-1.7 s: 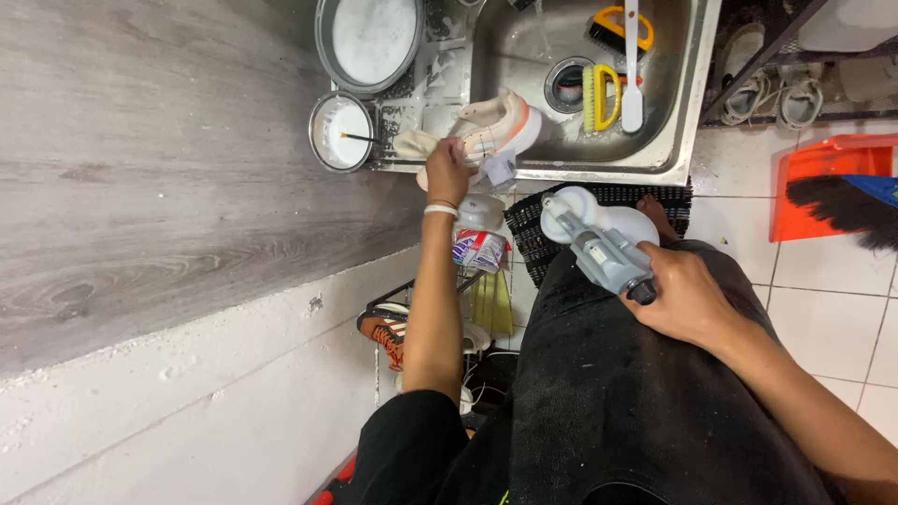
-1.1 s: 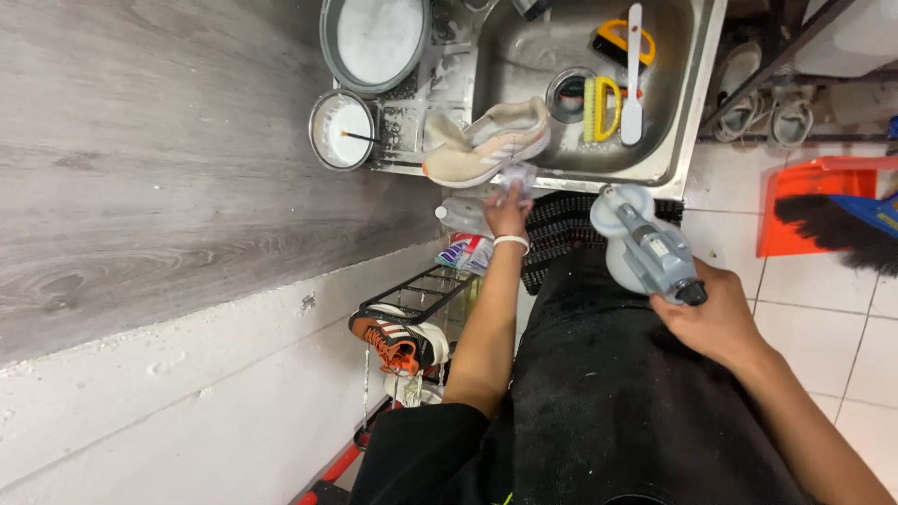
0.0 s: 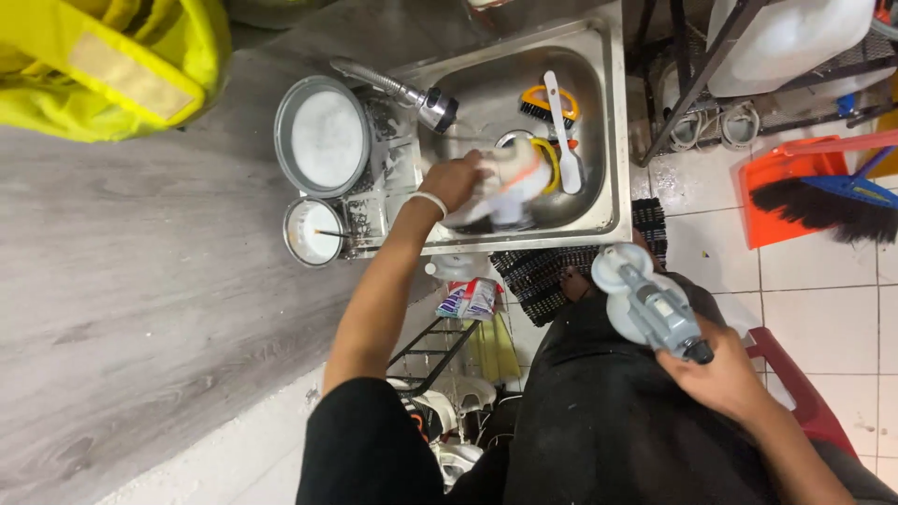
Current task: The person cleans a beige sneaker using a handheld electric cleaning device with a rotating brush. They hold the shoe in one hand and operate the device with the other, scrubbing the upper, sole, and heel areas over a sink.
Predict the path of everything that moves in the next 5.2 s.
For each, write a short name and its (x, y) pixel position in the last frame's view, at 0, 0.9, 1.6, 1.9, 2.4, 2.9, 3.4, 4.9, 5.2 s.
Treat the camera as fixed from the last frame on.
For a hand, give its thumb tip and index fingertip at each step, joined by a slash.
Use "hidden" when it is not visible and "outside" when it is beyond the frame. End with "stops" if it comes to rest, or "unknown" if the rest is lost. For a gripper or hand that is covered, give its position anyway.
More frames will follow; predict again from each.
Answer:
beige sneaker with white stripes: (505, 177) (469, 245) (471, 242) (468, 248) stops
grey electric cleaning spray gun: (651, 304) (598, 294) (602, 295) (604, 294) (600, 293) (588, 291) (585, 298) (581, 300) (576, 301)
left hand: (486, 177)/(479, 164) (446, 239)/(458, 236) (443, 227)/(456, 223) (440, 222)/(446, 247) (416, 218)/(466, 231) (414, 215)/(468, 228) (414, 216)/(468, 229) (420, 214)/(472, 231) (418, 217)/(464, 224)
right hand: (664, 353)/(669, 346) (618, 331)/(639, 338) (634, 334)/(632, 315) (639, 330)/(635, 313) (631, 329)/(626, 305) (620, 328)/(613, 306) (624, 334)/(609, 309) (617, 336)/(606, 315) (614, 339)/(600, 309)

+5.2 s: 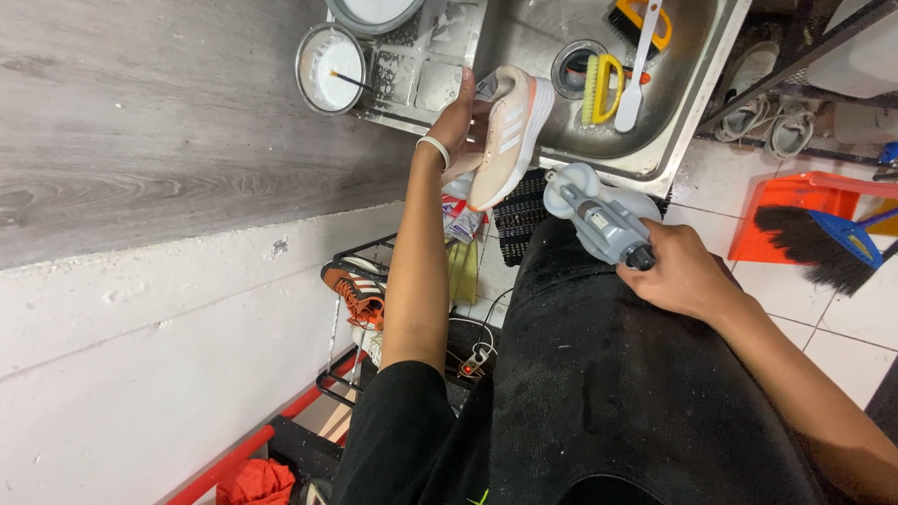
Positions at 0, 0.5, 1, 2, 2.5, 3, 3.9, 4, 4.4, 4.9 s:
grey electric cleaning spray gun: (599, 219) (597, 222) (608, 214) (604, 218) (604, 231) (601, 236) (590, 232) (589, 238) stops
left hand: (466, 67)/(504, 104) (465, 70)/(504, 108) (467, 70)/(509, 113) (474, 79)/(509, 116) (488, 89)/(503, 118) (483, 88)/(501, 112) (488, 89)/(505, 119) (488, 90)/(505, 118) (488, 90)/(503, 120) (490, 94)/(498, 128)
right hand: (625, 266)/(620, 235) (624, 268)/(617, 244) (630, 261)/(631, 236) (627, 264)/(629, 244) (637, 275)/(640, 263) (634, 279)/(636, 268) (622, 278)/(630, 262) (626, 282)/(629, 266) (612, 291)/(620, 264) (617, 287)/(625, 268)

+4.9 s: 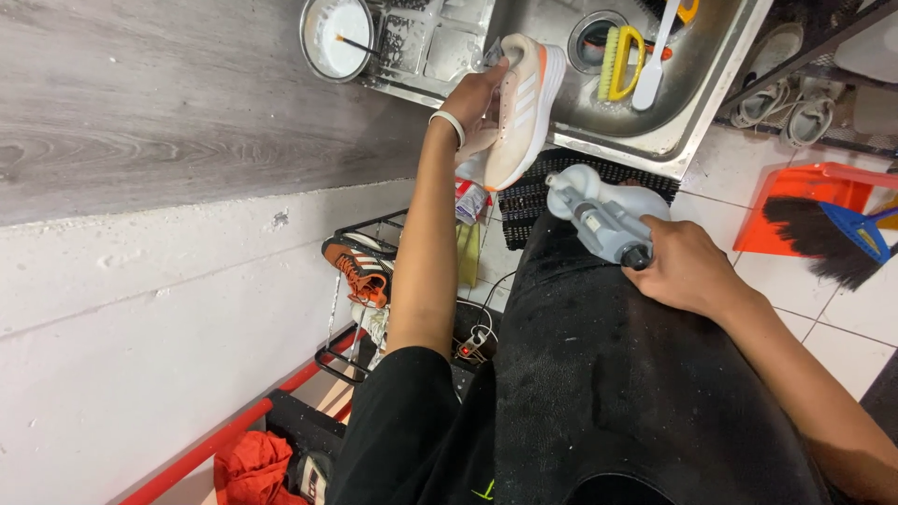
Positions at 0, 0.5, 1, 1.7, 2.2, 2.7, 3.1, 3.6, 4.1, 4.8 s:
grey electric cleaning spray gun: (600, 217) (601, 222) (593, 228) (594, 230) (598, 221) (604, 212) (607, 212) (609, 210) (600, 231) (600, 240)
left hand: (507, 57)/(513, 96) (508, 58)/(516, 94) (505, 59)/(518, 86) (508, 61)/(519, 91) (509, 59)/(522, 88) (509, 58)/(521, 87) (506, 57)/(518, 90) (506, 58)/(508, 82) (517, 60)/(526, 82) (514, 59)/(523, 71)
right hand: (630, 267)/(639, 248) (632, 272)/(643, 254) (615, 280)/(635, 256) (621, 280)/(638, 260) (625, 271)/(637, 258) (627, 266)/(635, 242) (632, 266)/(638, 246) (635, 265)/(646, 251) (632, 280)/(641, 261) (626, 288)/(641, 265)

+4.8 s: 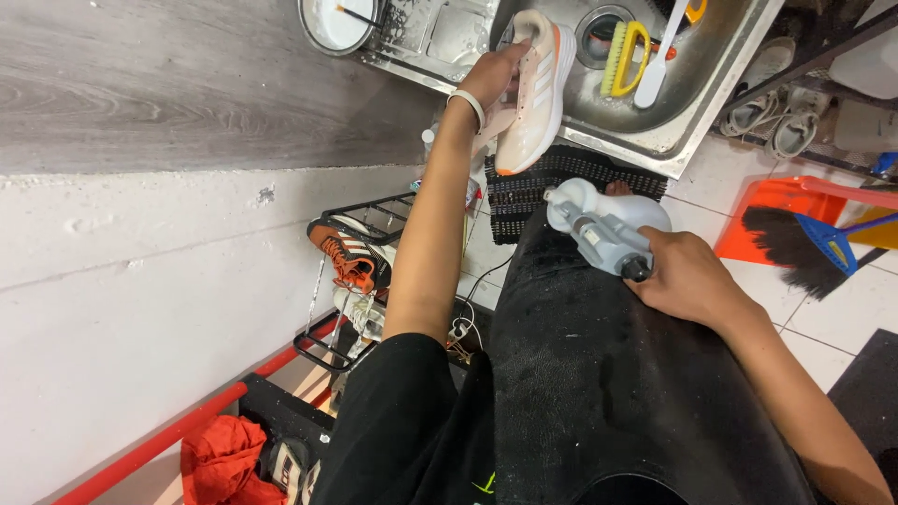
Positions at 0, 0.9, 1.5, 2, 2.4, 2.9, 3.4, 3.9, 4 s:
beige sneaker with white stripes: (533, 91) (534, 92) (532, 92) (532, 92) (531, 91) (533, 92) (537, 96) (520, 91) (511, 84)
grey electric cleaning spray gun: (602, 231) (600, 220) (591, 227) (593, 218) (597, 219) (597, 231) (611, 217) (685, 189) (694, 189)
left hand: (529, 39)/(534, 55) (532, 42)/(539, 57) (531, 43)/(536, 60) (532, 40)/(534, 59) (531, 39)/(529, 57) (528, 42)/(531, 59) (533, 67)/(540, 74) (491, 122)/(519, 108) (481, 110)/(501, 100)
right hand: (625, 281)/(641, 258) (623, 273)/(638, 253) (617, 279)/(634, 255) (617, 272)/(634, 249) (615, 271)/(637, 250) (626, 282)/(640, 259) (633, 269)/(637, 242) (681, 238)/(689, 240) (684, 238)/(694, 243)

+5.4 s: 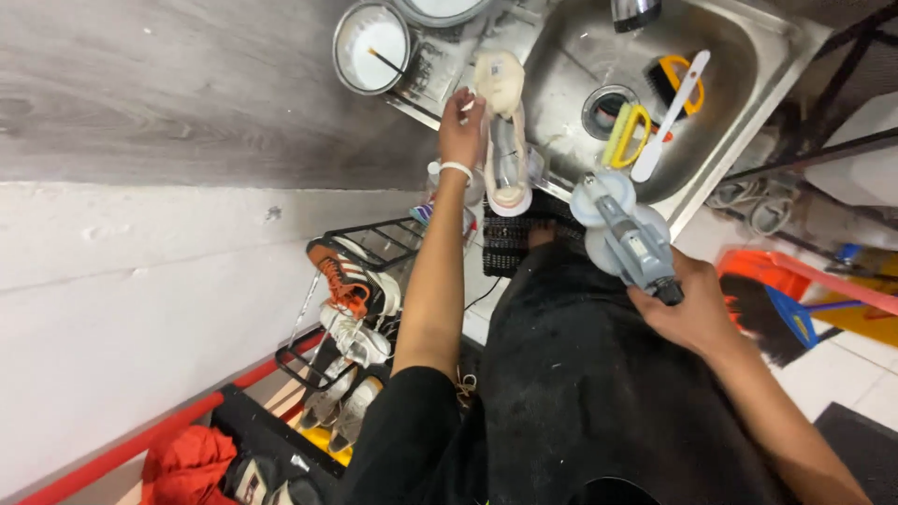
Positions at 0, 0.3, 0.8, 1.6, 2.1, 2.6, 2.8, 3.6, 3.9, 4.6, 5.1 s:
grey electric cleaning spray gun: (627, 238) (586, 244) (547, 239) (533, 221) (533, 221) (526, 222) (534, 218) (527, 222) (538, 236) (527, 228) (565, 246)
left hand: (479, 99)/(468, 90) (477, 82)/(481, 83) (462, 84)/(472, 86) (464, 87)/(470, 80) (463, 87)/(470, 81) (462, 85)/(471, 82) (461, 87)/(470, 82) (467, 163)/(466, 153) (503, 165)/(503, 155) (531, 190)/(538, 180) (553, 208)/(565, 202)
right hand: (635, 286)/(645, 278) (589, 290)/(607, 294) (545, 286)/(554, 279) (531, 267)/(545, 248) (533, 269)/(545, 240) (530, 269)/(542, 251) (530, 265)/(545, 243) (526, 270)/(542, 260) (533, 276)/(544, 276) (518, 264)/(539, 221) (584, 251)/(584, 261)

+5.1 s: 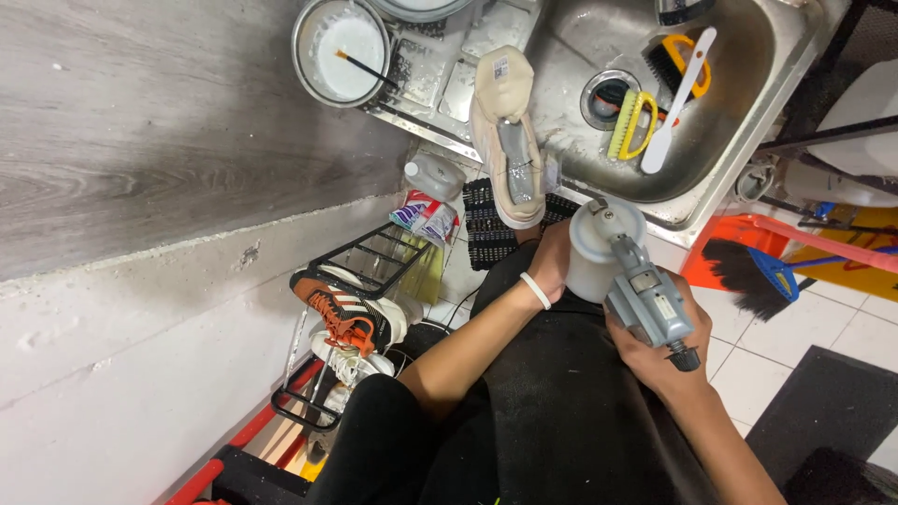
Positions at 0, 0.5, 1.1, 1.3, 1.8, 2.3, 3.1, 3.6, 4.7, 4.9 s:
grey electric cleaning spray gun: (636, 281) (650, 285) (621, 270) (620, 270) (613, 266) (610, 265) (615, 265) (621, 271) (615, 266) (623, 264)
right hand: (660, 286)/(664, 299) (625, 312)/(650, 293) (613, 304)/(633, 275) (616, 298)/(637, 272) (612, 298)/(631, 271) (608, 294)/(628, 271) (612, 293)/(635, 270) (621, 299)/(640, 276) (614, 299)/(635, 272) (615, 300)/(642, 269)

